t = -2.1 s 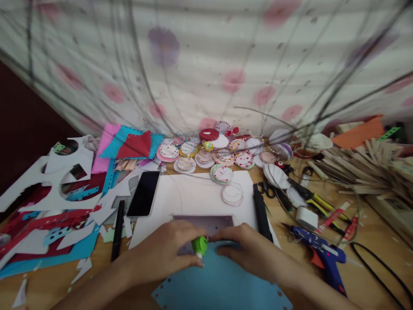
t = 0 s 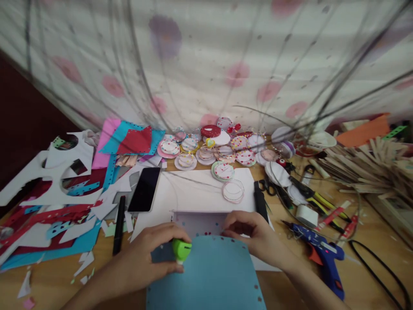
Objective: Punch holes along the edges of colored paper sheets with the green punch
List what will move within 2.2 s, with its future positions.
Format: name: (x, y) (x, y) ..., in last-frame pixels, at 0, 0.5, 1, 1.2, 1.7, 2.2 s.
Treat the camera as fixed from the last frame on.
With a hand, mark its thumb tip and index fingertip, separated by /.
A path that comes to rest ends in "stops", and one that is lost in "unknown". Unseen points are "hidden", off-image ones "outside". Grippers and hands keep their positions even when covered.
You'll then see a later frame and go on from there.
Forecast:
green paper punch: (181, 251) (187, 248) (204, 249) (206, 248) (222, 238) (242, 209)
light blue paper sheet with punched edges: (203, 278) (200, 278) (212, 289) (214, 288) (223, 280) (210, 280)
left hand: (178, 265)/(188, 243) (187, 266)/(195, 236) (207, 276)/(213, 228) (211, 278)/(217, 231) (189, 250)/(192, 244) (184, 239)/(187, 240)
right hand: (220, 233)/(224, 237) (222, 233)/(215, 220) (209, 276)/(201, 244) (210, 267)/(201, 243) (226, 248)/(222, 235) (247, 210)/(239, 199)

